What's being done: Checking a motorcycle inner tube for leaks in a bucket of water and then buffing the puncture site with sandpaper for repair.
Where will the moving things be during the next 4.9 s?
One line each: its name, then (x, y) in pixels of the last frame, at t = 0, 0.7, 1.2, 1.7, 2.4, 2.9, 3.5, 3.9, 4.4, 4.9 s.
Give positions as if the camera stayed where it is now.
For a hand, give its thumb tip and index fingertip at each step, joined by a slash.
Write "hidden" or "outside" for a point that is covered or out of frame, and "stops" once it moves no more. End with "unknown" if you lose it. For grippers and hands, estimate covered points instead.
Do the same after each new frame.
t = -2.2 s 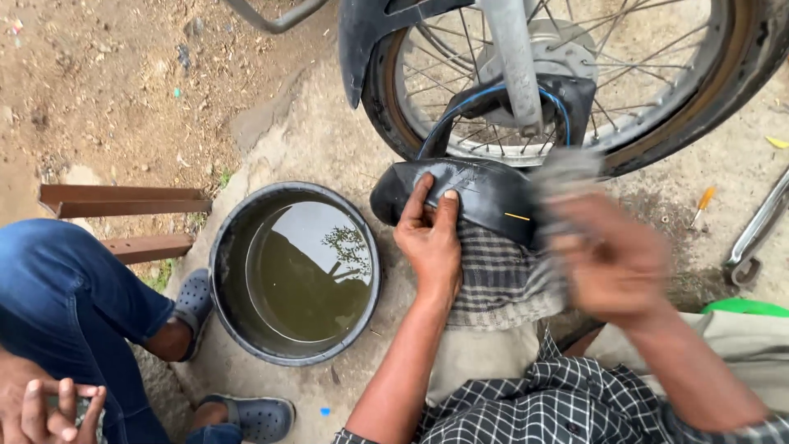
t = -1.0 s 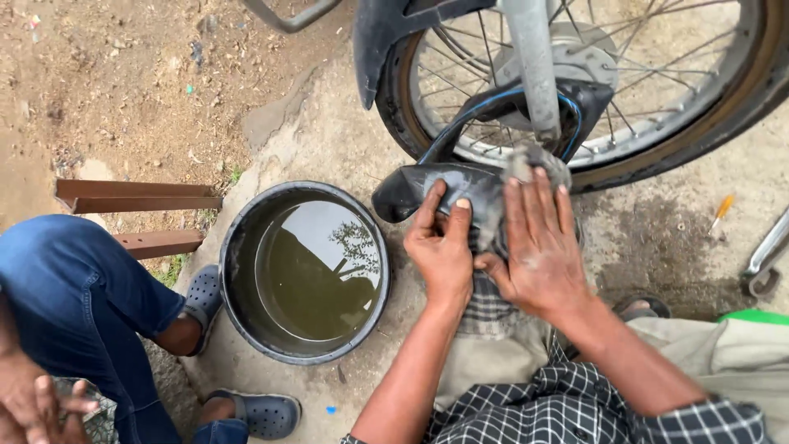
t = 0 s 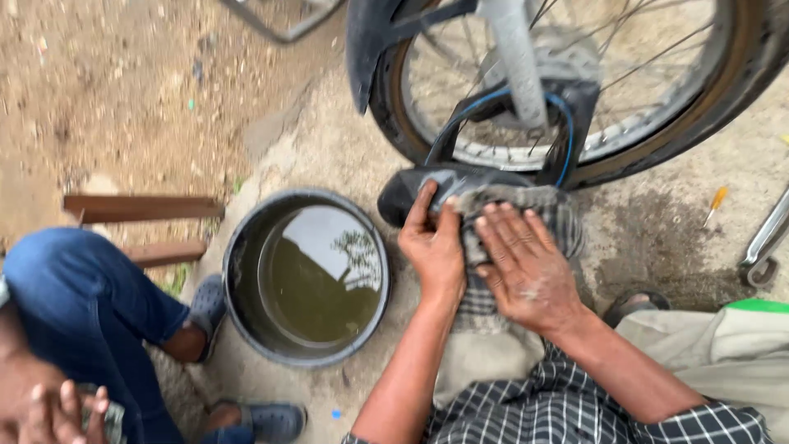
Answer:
black rubber inner tube: (459, 181) (448, 185) (464, 188) (473, 197) (467, 194) (445, 186) (485, 205) (476, 202) (464, 206) (462, 201)
grey checked cloth: (499, 234) (500, 234) (496, 238) (505, 263) (500, 260) (491, 239) (553, 273) (501, 270) (489, 271) (481, 265)
left hand: (453, 204)/(435, 185) (447, 205)/(433, 184) (446, 199)/(433, 183) (438, 199)/(426, 184) (438, 200)/(425, 184) (435, 199)/(424, 184) (523, 258)/(514, 219) (481, 250)/(478, 223) (428, 218)/(430, 230) (425, 211)/(425, 218)
right hand: (479, 268)/(481, 221) (484, 243)/(474, 204) (460, 258)/(501, 187) (524, 275)/(548, 271) (507, 286)/(511, 247) (488, 243)/(491, 196) (616, 274)/(607, 261) (517, 267)/(517, 236) (513, 272)/(532, 276) (498, 271)/(520, 264)

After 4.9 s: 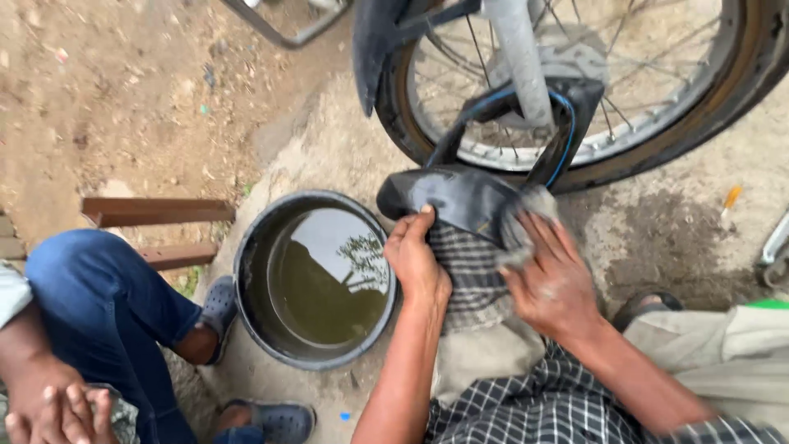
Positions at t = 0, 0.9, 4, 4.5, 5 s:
black rubber inner tube: (466, 199) (470, 204) (516, 209) stops
grey checked cloth: (487, 263) (517, 234) (509, 278) stops
sandpaper block with orange handle: hidden hidden (770, 418) (771, 420) (724, 362)
right hand: (500, 267)/(523, 260) (513, 244)/(507, 213) (722, 369)/(725, 372) (721, 410)/(769, 438) unknown

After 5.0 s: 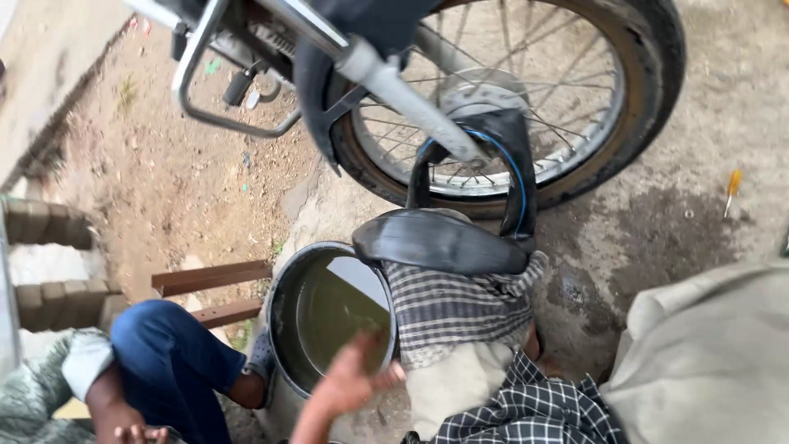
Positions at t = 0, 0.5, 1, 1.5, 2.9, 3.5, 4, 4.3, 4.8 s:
black rubber inner tube: (450, 243) (450, 243) (422, 245) (411, 284) (411, 258) (408, 245) (448, 264) (429, 265) (425, 265)
sandpaper block with orange handle: (737, 370) (606, 294) (429, 192) (408, 240) hidden outside (692, 335) (525, 285) (527, 289)
left hand: (398, 359)/(385, 324) (380, 310)/(407, 315) (423, 312)/(367, 276) (376, 297)/(394, 299) (376, 281)/(384, 286) (351, 250)/(367, 237) (431, 278)/(452, 274) (418, 275)/(440, 269) (428, 277)/(443, 267)

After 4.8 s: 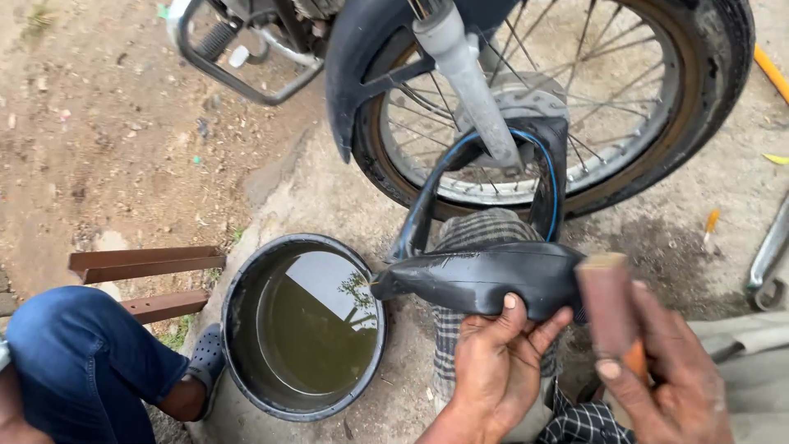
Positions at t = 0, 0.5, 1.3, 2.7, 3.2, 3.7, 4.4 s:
black rubber inner tube: (483, 275) (482, 278) (489, 281) (462, 268) (460, 261) (443, 264) (464, 269)
sandpaper block with orange handle: (613, 314) (602, 251) (598, 253) (553, 299) (551, 290) (523, 278) (547, 319)
left hand: (514, 293)/(529, 283) (533, 299)/(535, 278) (546, 306)/(544, 282) (516, 311)/(511, 305) (518, 308)/(515, 319) (509, 304)/(508, 314) (510, 309)/(511, 313)
right hand: (610, 355)/(646, 289) (583, 310)/(599, 257) (575, 309)/(588, 272) (552, 341)/(567, 283) (556, 323)/(562, 277) (529, 314)/(528, 267) (559, 330)/(565, 281)

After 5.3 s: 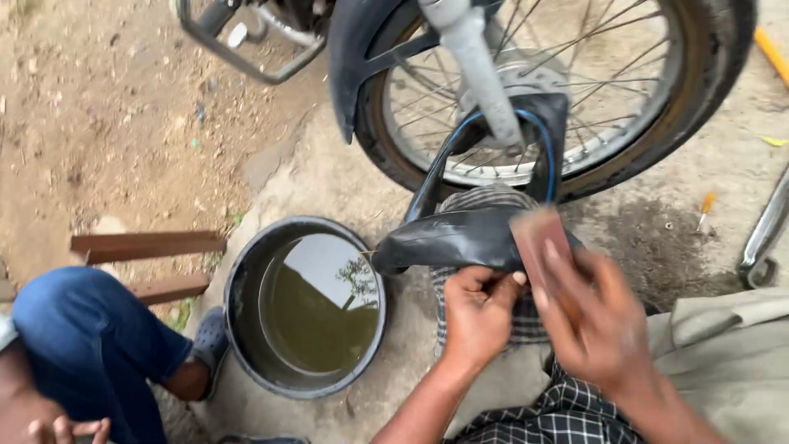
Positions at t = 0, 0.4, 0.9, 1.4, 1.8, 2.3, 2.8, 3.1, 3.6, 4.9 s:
black rubber inner tube: (466, 238) (467, 231) (479, 235) (475, 238) (466, 235) (476, 241) (471, 245) (472, 246) (480, 259) (460, 243)
sandpaper block with orange handle: (546, 259) (543, 239) (565, 182) (581, 237) (538, 226) (562, 197) (566, 272) (551, 202) (580, 272) (543, 272)
left hand: (524, 275)/(525, 285) (523, 270)/(525, 283) (525, 276)/(529, 282) (522, 274)/(514, 283) (519, 278)/(518, 284) (526, 283)/(520, 296) (519, 281)/(516, 291) (521, 287)/(515, 295) (523, 290)/(520, 294) (515, 291)/(515, 289)
right hand: (543, 291)/(554, 247) (541, 281)/(554, 235) (548, 238)/(566, 188) (572, 262)/(594, 215) (534, 261)/(542, 215) (549, 247)/(565, 197) (559, 291)/(577, 244) (541, 242)/(551, 204) (564, 299)/(580, 250) (538, 305)/(539, 262)

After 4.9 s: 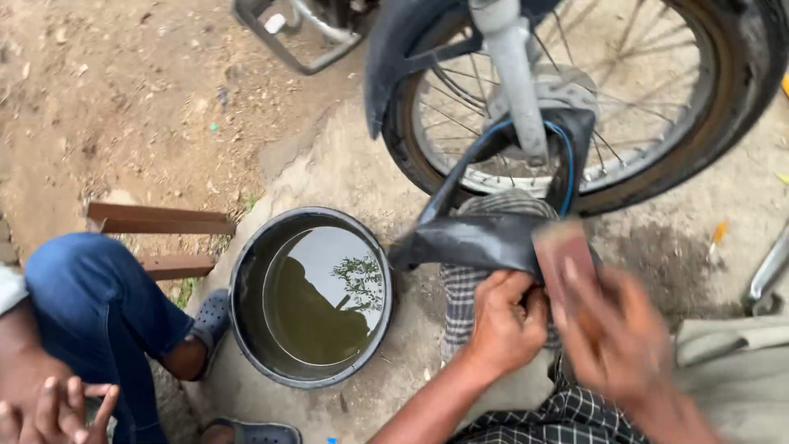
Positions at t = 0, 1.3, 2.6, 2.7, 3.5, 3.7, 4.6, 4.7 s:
black rubber inner tube: (487, 241) (493, 240) (483, 255) (475, 248) (483, 249) (466, 240) (484, 242) (498, 263)
sandpaper block with orange handle: (570, 274) (570, 212) (587, 238) (560, 295) (590, 272) (530, 246) (539, 221) (593, 242)
left hand: (536, 293)/(537, 291) (538, 302)/(537, 299) (521, 293)/(520, 291) (517, 292)/(518, 290) (524, 291)/(521, 291) (521, 292)/(521, 290) (528, 299)/(523, 303) (533, 303)/(525, 307)
right hand: (560, 305)/(568, 264) (564, 253)/(576, 210) (562, 267)/(577, 223) (562, 300)/(571, 257) (579, 300)/(589, 264) (527, 282)/(530, 244) (542, 270)/(548, 225) (560, 273)/(573, 230)

